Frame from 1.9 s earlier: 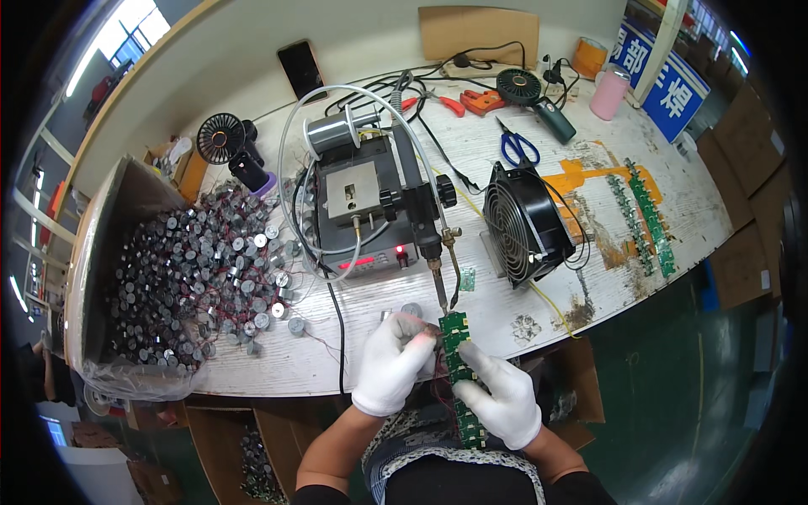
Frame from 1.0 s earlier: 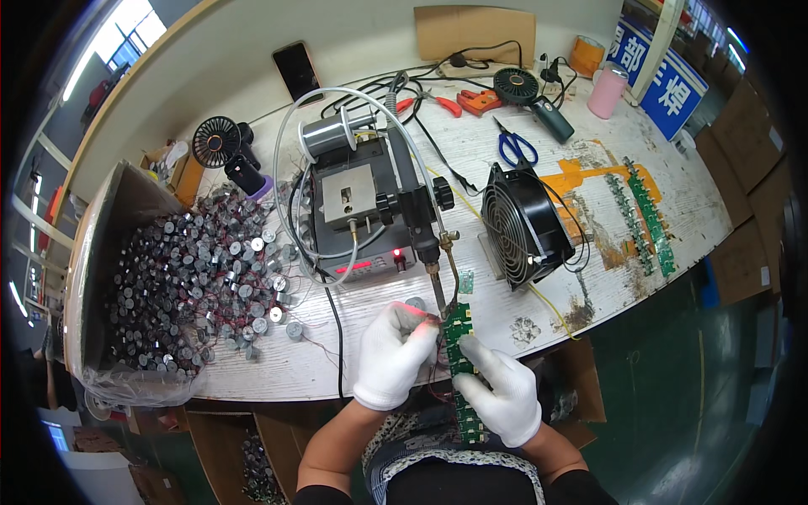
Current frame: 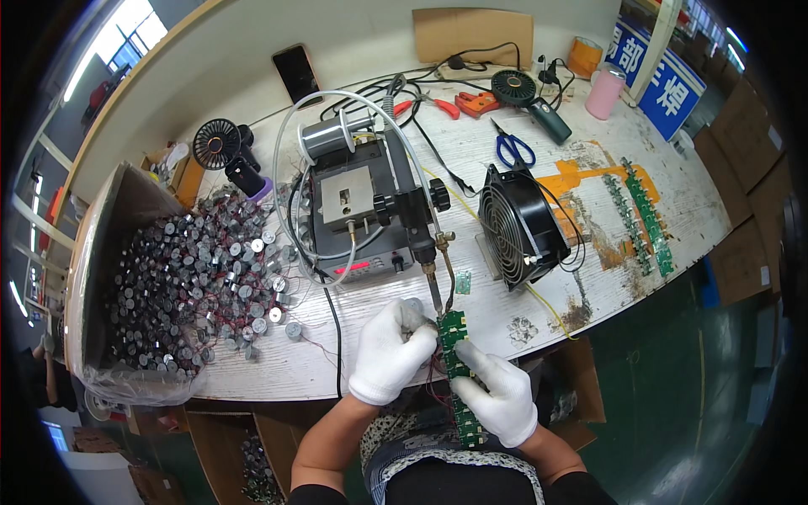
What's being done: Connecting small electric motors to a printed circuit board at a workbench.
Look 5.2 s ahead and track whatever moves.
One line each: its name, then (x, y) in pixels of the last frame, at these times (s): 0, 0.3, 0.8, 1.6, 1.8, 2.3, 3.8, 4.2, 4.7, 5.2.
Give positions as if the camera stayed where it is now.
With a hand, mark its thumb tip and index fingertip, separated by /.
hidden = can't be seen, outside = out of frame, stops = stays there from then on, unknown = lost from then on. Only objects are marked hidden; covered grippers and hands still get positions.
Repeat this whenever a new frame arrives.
green circuit board strip with wired motors: (461, 377) (461, 378) (463, 374) (463, 379) (461, 379) (461, 377) (461, 375) (462, 379) (440, 386) (434, 429)
left hand: (428, 330)/(420, 334) (429, 330)/(420, 332) (431, 328)/(424, 326) (430, 332)/(425, 334) (430, 333)/(425, 334) (430, 328)/(426, 328) (429, 325)/(430, 323) (429, 332)/(427, 331) (427, 393)/(418, 382) (420, 436)/(413, 431)
right hand: (459, 382)/(462, 344) (460, 382)/(461, 343) (460, 382)/(461, 345) (460, 387)/(461, 344) (459, 386)/(460, 345) (459, 383)/(460, 344) (459, 382)/(461, 342) (461, 385)/(461, 347) (463, 421)/(446, 398) (448, 447)/(441, 424)

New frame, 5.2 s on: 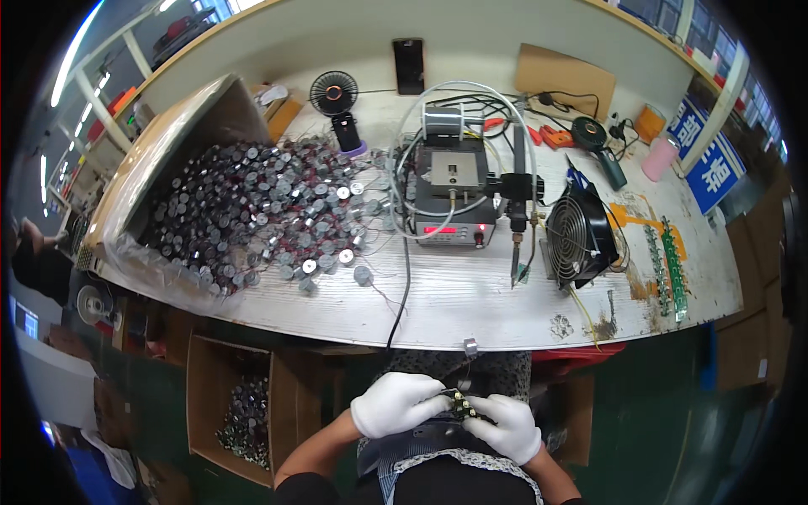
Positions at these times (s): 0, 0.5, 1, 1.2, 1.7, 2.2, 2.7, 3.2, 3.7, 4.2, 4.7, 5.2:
green circuit board strip with wired motors: (460, 404) (451, 403) (454, 385) (455, 392) (455, 386) (463, 388) (468, 385) (464, 394) (445, 394) (451, 401) (445, 395) (449, 395)
left hand: (448, 406)/(440, 401) (441, 395)/(441, 413) (459, 392)/(450, 397) (463, 401)/(458, 411) (461, 393)/(460, 396) (466, 395)/(462, 394) (470, 390)/(474, 404) (470, 408)/(471, 409) (459, 404)/(455, 405) (456, 404)/(455, 407) stops
right hand: (466, 426)/(466, 402) (462, 413)/(462, 401) (463, 402)/(463, 390) (465, 405)/(466, 389) (469, 400)/(470, 385) (475, 399)/(477, 390) (480, 395)/(481, 386) (478, 408)/(481, 393) (472, 405)/(474, 395) (473, 407)/(478, 403) stops

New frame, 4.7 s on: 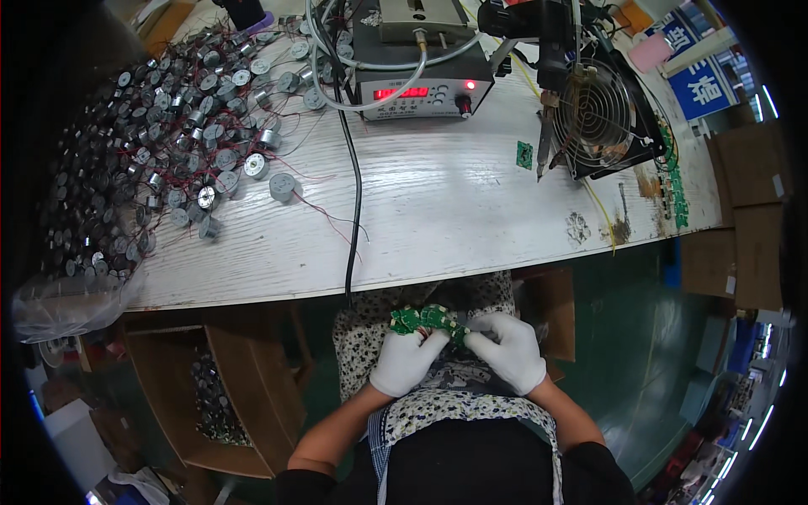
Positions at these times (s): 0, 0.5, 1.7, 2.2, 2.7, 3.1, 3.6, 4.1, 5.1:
green circuit board strip with wired motors: (427, 322) (432, 320) (420, 325) (359, 343) (192, 422) (229, 365) hidden hidden hidden
green circuit board strip: (665, 192) (665, 192) (665, 192) (665, 192) (665, 192) (665, 192) (665, 192) (659, 154) (677, 212)
left hand: (446, 334)/(445, 338) (447, 335)/(442, 340) (435, 337)/(423, 319) (387, 364)/(411, 377) (225, 432)/(208, 414) (242, 380)/(233, 382) (305, 248)/(301, 242) (246, 271)/(240, 267) (203, 164)/(196, 159)
right hand: (470, 333)/(473, 322) (467, 332)/(471, 326) (459, 319)/(457, 304) (408, 366)/(403, 362) (367, 366)/(339, 335) (375, 349)/(364, 324) (426, 337)/(409, 305) (658, 190)/(666, 182) (679, 257)/(676, 227)

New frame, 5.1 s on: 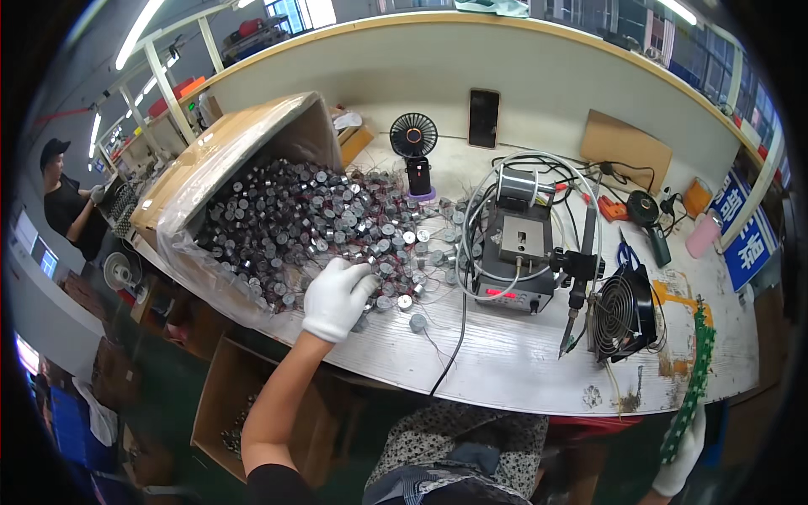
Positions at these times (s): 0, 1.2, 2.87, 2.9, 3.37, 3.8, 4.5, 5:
green circuit board strip: (693, 385) (564, 357) (564, 361) (563, 363) (560, 366) (552, 353) stops
small silver motor with wires: hidden (480, 363) (489, 361) (489, 361) (492, 365) (488, 367) (493, 362) (497, 358)
left hand: (374, 280)/(369, 273) (504, 399)/(517, 387) (521, 392)/(526, 384) (522, 392)/(527, 383) (520, 397)/(529, 388) (519, 401)/(529, 393) (510, 376)/(507, 373) (519, 393)/(514, 392)
right hand: (687, 423)/(694, 399) (521, 436)/(560, 397) (591, 408)/(596, 385) (584, 411)/(589, 388) (542, 432)/(551, 415) (533, 421)/(547, 401) (547, 415)/(561, 395) (536, 420)/(552, 396)

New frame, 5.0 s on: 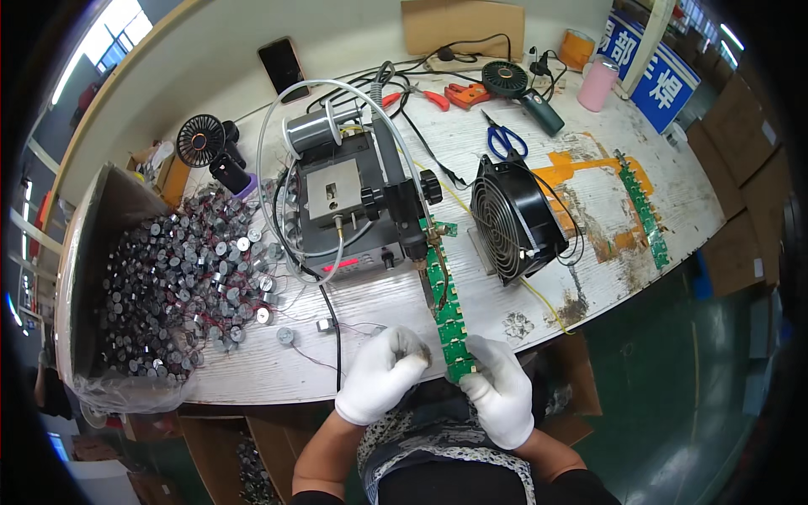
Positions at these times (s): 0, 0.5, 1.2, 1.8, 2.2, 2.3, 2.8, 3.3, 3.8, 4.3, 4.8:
green circuit board strip: (446, 303) (450, 273) (437, 245) (438, 234) (438, 226) (440, 227) (440, 232) (440, 235) (444, 232) (442, 240) (439, 244)
left hand: (422, 360)/(418, 358) (421, 351)/(419, 350) (420, 332)/(419, 335) (419, 319)/(418, 325) (421, 316)/(420, 321) (422, 316)/(421, 321) (421, 319)/(420, 321) (421, 323)/(419, 323) stops
right hand: (460, 377)/(467, 342) (464, 362)/(471, 326) (446, 335)/(457, 293) unknown

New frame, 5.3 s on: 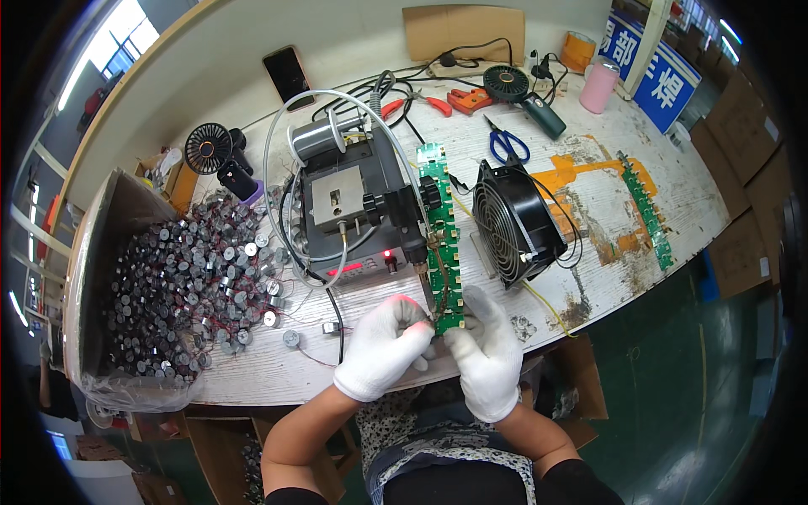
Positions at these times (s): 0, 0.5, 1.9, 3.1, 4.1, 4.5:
green circuit board strip: (442, 240) (441, 248) (444, 281) (444, 281) (444, 281) (461, 265)
small silver motor with wires: (331, 327) (331, 327) (396, 357) (373, 337) hidden hidden
left hand: (428, 327)/(423, 324) (425, 331)/(422, 332) (407, 363)/(379, 326) (429, 363)/(432, 352) (428, 344)/(424, 339) (422, 341)/(420, 334)
right hand: (449, 334)/(463, 289) (448, 337)/(461, 295) (456, 363)/(455, 343) (452, 361)/(452, 349) (453, 363)/(449, 343) (451, 359)/(469, 311)

